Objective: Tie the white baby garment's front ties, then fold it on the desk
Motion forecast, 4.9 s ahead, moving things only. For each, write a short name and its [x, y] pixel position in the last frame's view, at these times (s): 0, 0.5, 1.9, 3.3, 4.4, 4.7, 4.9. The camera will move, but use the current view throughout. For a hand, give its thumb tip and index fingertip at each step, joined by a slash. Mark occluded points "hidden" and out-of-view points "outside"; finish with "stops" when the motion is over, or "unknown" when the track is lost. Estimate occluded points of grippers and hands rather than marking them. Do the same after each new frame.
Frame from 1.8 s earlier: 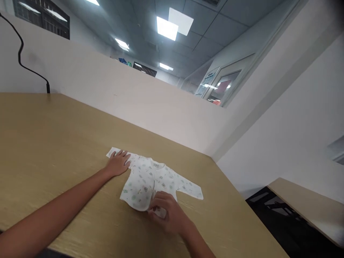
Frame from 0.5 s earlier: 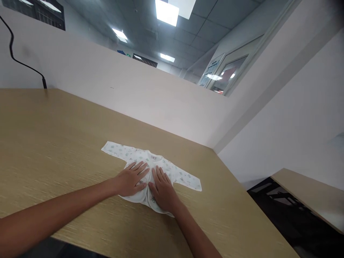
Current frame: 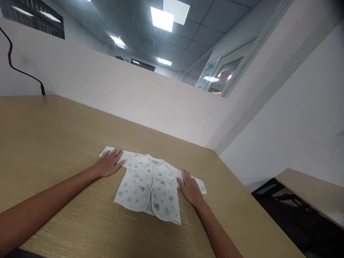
left hand: [124, 161]/[123, 152] [125, 160]/[127, 152] [137, 186]/[144, 179] [136, 187]/[143, 181] [137, 183]/[142, 169] [125, 170]/[124, 158] [132, 165]/[131, 155]
right hand: [178, 178]/[182, 171] [182, 177]/[182, 170] [171, 183]/[171, 187] [186, 193]/[188, 214] [164, 183]/[166, 171] [178, 185]/[183, 179] [174, 180]/[175, 173]

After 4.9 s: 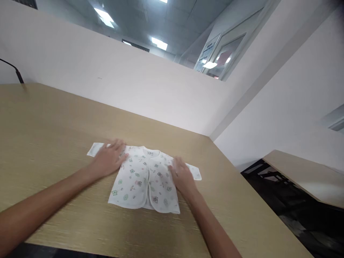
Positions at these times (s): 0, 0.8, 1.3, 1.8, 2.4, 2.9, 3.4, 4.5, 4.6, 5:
white patterned baby shirt: [148, 176] [150, 187] [148, 185] [148, 183] [149, 184] [149, 185] [149, 186] [155, 184] stops
left hand: [128, 155]/[126, 144] [150, 159]/[150, 162] [146, 164]/[147, 165] [146, 164]/[148, 166] [146, 164]/[149, 166] [147, 164]/[148, 166] [147, 165]/[148, 167] [150, 165]/[145, 167] [149, 165]/[144, 167] [147, 165]/[148, 165]
right hand: [171, 166]/[172, 159] [157, 161]/[153, 161] [154, 165]/[153, 166] stops

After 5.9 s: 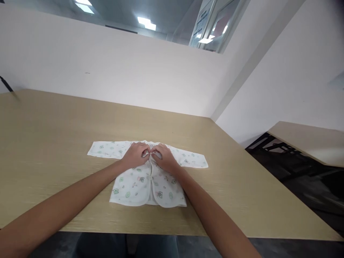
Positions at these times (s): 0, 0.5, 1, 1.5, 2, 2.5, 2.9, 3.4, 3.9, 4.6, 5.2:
left hand: [148, 154]/[149, 154] [148, 154]/[149, 154] [148, 154]/[147, 156] [148, 154]/[147, 156] [148, 156]/[149, 157] [148, 162]/[149, 162] [148, 165]/[149, 168] stops
right hand: [154, 154]/[152, 154] [155, 151]/[155, 154] [154, 153]/[152, 154] [154, 153]/[153, 155] [154, 154]/[152, 155] [155, 160]/[154, 161] [155, 167]/[154, 167] [154, 166]/[154, 166] [153, 165]/[154, 166] [151, 168]/[154, 167] [153, 165]/[153, 167]

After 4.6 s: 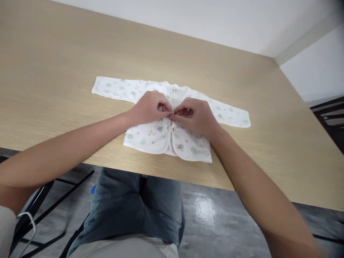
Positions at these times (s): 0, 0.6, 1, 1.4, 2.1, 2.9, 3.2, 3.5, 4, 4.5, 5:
left hand: [170, 112]/[170, 114] [170, 113]/[169, 115] [170, 112]/[170, 114] [173, 112]/[168, 116] [171, 112]/[172, 114] [170, 113]/[170, 117] [169, 113]/[170, 117] [169, 113]/[169, 118] [168, 114]/[169, 118] [168, 118]/[167, 120] [170, 118]/[166, 121]

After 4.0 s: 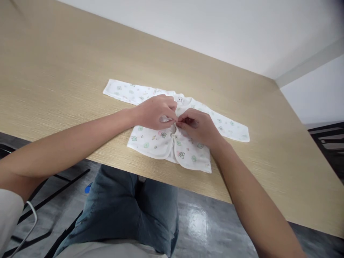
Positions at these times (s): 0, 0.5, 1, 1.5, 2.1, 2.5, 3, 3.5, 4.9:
left hand: [173, 121]/[173, 125] [172, 125]/[171, 127] [174, 125]/[170, 128] [173, 123]/[171, 128] [173, 121]/[167, 127] [173, 121]/[166, 126] [174, 121]/[165, 125] [174, 121]/[165, 125] [173, 121]/[163, 124]
right hand: [178, 124]/[180, 124] [179, 124]/[180, 124] [180, 122]/[181, 122] [182, 121]/[181, 120] [184, 121]/[179, 122] [185, 125]/[179, 125] [187, 120]/[175, 120] [188, 121]/[182, 122] [186, 120]/[179, 122]

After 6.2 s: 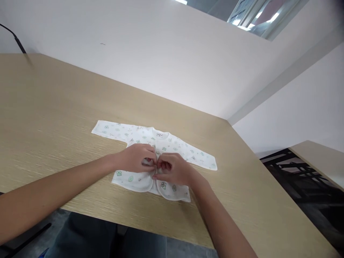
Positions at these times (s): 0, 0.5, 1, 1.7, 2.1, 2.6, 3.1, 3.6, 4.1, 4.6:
right hand: [156, 177]/[162, 171] [164, 170]/[163, 171] [163, 167]/[159, 169] [161, 169]/[161, 171] stops

